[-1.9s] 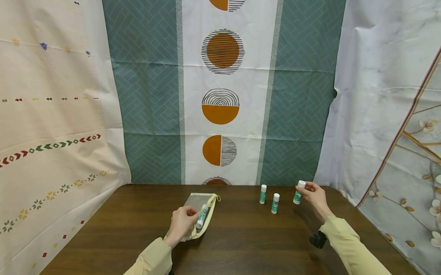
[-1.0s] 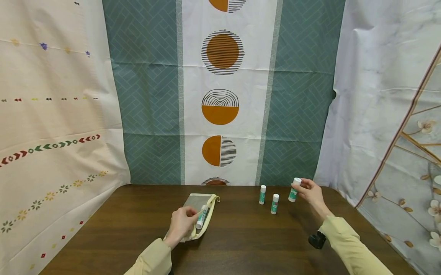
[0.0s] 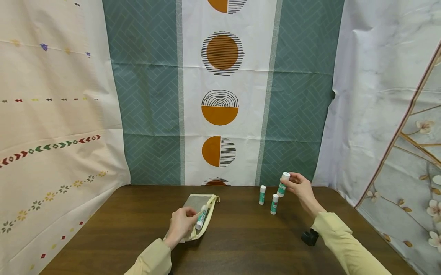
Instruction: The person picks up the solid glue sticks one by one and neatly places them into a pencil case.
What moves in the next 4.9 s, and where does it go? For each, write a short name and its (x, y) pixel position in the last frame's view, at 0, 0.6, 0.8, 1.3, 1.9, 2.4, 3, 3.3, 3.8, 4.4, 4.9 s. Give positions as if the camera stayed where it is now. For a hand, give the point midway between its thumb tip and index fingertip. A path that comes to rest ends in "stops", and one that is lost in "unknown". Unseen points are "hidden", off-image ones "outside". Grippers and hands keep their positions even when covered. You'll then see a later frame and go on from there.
white and green glue stick: (283, 184) (277, 183) (272, 185) (266, 187) (259, 192) (253, 195) (248, 198) (244, 199) (238, 202) (231, 203) (227, 207)
right hand: (282, 178) (276, 178) (271, 178) (264, 180) (257, 184) (251, 188) (246, 190) (242, 192) (237, 194) (230, 195) (226, 198)

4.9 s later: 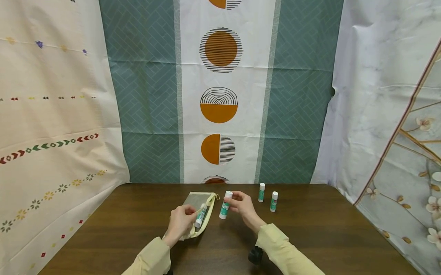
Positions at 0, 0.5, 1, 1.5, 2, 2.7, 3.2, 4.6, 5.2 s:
white and green glue stick: (226, 205) (221, 207) (215, 209) (211, 212) (208, 215) (206, 215) (205, 216) (200, 216) (200, 216)
right hand: (225, 196) (220, 198) (214, 202) (212, 204) (208, 207) (207, 210) (205, 215) (203, 217) (212, 212)

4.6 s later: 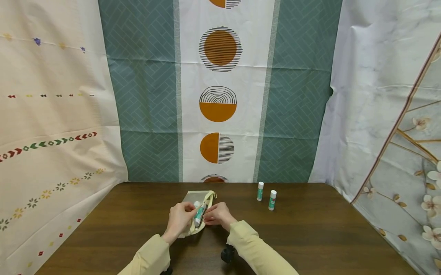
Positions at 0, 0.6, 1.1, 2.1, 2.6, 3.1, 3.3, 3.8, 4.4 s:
right hand: (202, 215) (211, 210) (221, 205) (241, 194) (252, 185) (265, 177) (269, 177) (271, 180) (272, 184)

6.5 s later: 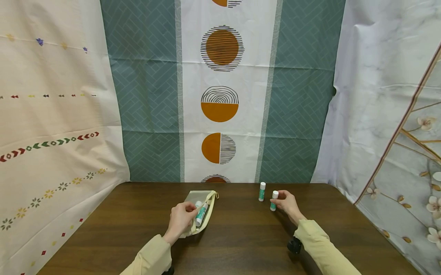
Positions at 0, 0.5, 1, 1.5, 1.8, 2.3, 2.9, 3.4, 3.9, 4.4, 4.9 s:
white and green glue stick: (274, 201) (274, 201) (274, 200) (271, 200) (268, 200) (262, 200) (256, 202) (248, 201) (237, 202) (229, 205) (219, 207)
right hand: (272, 198) (273, 198) (271, 196) (269, 196) (266, 196) (260, 196) (253, 198) (246, 197) (235, 197) (227, 200) (218, 202)

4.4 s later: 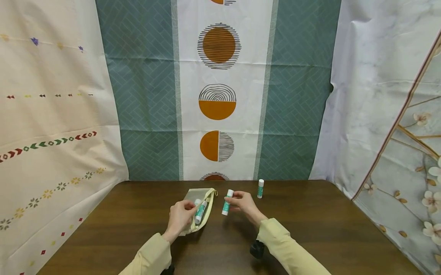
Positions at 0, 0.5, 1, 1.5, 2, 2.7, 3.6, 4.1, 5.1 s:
white and green glue stick: (227, 202) (218, 205) (215, 207) (212, 208) (209, 209) (207, 211) (202, 212) stops
right hand: (225, 198) (216, 200) (213, 202) (212, 202) (208, 203) (205, 208) (202, 213) (205, 211) (222, 207)

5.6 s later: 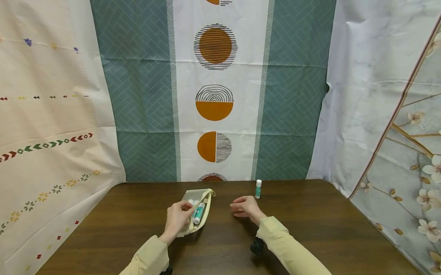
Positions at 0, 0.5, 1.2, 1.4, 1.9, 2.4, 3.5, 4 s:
right hand: (230, 205) (240, 199) (252, 192) (255, 190) (259, 188) stops

